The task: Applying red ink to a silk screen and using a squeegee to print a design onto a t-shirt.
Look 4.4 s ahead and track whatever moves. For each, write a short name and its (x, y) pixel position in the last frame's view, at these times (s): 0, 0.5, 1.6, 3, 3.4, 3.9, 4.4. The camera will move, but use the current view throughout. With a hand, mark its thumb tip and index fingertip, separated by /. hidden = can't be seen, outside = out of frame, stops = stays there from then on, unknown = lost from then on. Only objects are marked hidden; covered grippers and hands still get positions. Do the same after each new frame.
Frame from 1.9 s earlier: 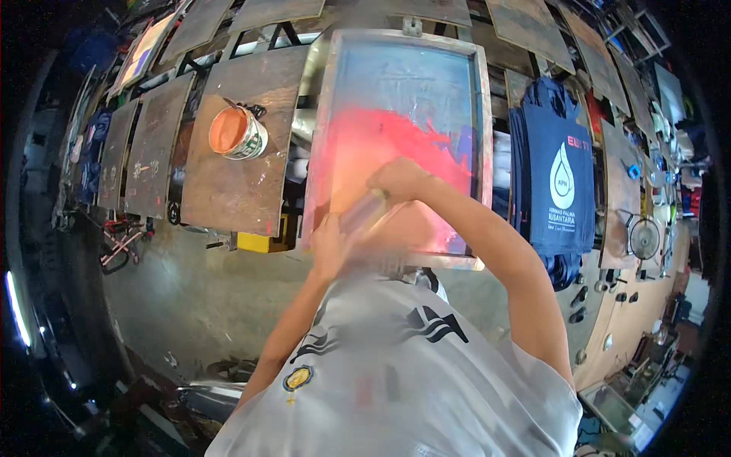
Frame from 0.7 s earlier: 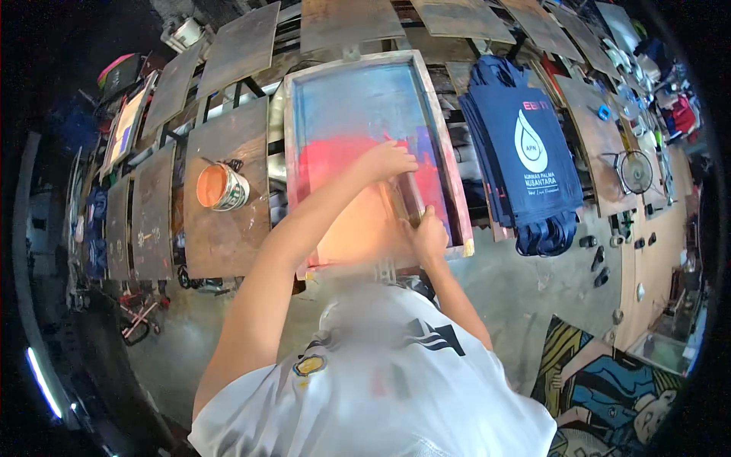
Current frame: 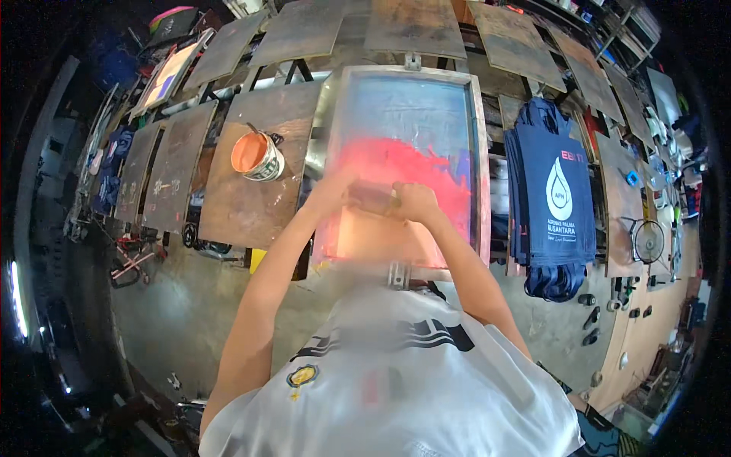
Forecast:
wooden-handled squeegee: (373, 197) (413, 190) (356, 205) (330, 210) (318, 218) (331, 219) (349, 211)
left hand: (358, 203)/(358, 176) (395, 175)/(411, 164) (343, 211)/(335, 184) (316, 216)/(306, 198) (310, 233)/(293, 218) (329, 236)/(309, 224) (337, 229)/(319, 219)
right hand: (390, 209)/(400, 196) (411, 215)/(428, 206) (381, 217)/(381, 196) (352, 219)/(355, 196) (339, 217)/(334, 196) (355, 209)/(342, 191) (369, 214)/(361, 191)

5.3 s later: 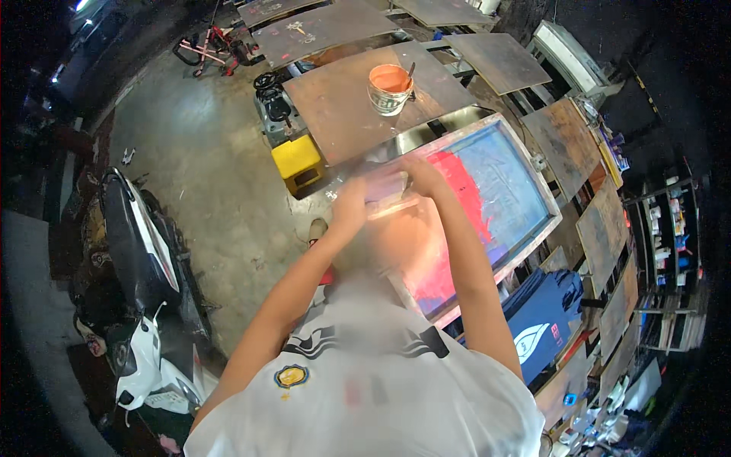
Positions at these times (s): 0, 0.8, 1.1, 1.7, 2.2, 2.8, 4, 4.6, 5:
wooden-handled squeegee: (385, 187) (430, 187) (440, 196) (415, 180) (431, 192) (414, 168) (429, 163) (403, 166) (412, 172)
left hand: (374, 202)/(361, 185) (417, 184)/(436, 149) (426, 186)/(441, 169) (405, 172)/(424, 162) (425, 182)/(446, 179) (403, 170)/(413, 149) (418, 160)/(429, 140) (392, 177)/(389, 151) (401, 175)/(404, 152)
right hand: (407, 188)/(399, 169) (440, 206)/(456, 198) (444, 211)/(461, 214) (402, 196)/(422, 205) (415, 199)/(433, 213) (422, 190)/(441, 178) (435, 187)/(453, 179) (418, 185)/(431, 165) (422, 194)/(438, 178)

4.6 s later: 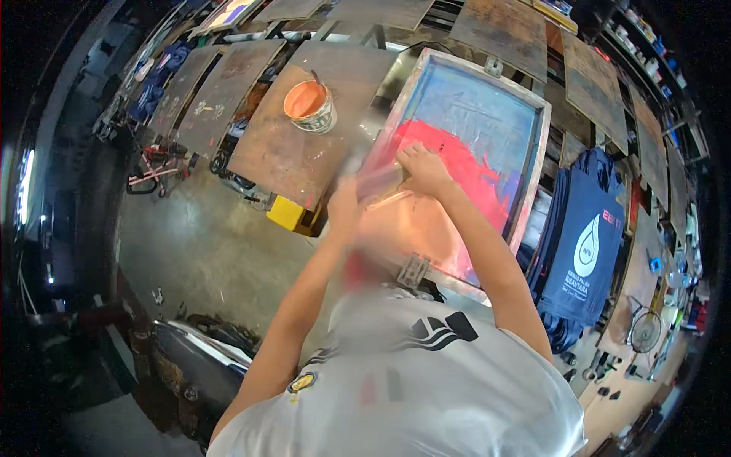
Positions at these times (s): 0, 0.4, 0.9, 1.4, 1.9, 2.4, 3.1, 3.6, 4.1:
wooden-handled squeegee: (378, 182) (389, 184) (380, 186) (367, 206) (363, 209) (364, 208) (369, 203) (398, 187) (399, 187)
left hand: (375, 198)/(356, 177) (381, 194)/(368, 173) (368, 200)/(359, 184) (356, 228)/(344, 215) (359, 228)/(341, 220) (363, 224)/(343, 219) (358, 227)/(345, 214) (382, 215)/(378, 200) (392, 216)/(378, 197)
right hand: (404, 187)/(402, 161) (412, 195)/(416, 172) (408, 191)/(405, 166) (391, 202)/(378, 178) (387, 204)/(373, 181) (386, 201)/(373, 181) (400, 205)/(406, 186) (386, 230)/(391, 218) (396, 216)/(399, 212)

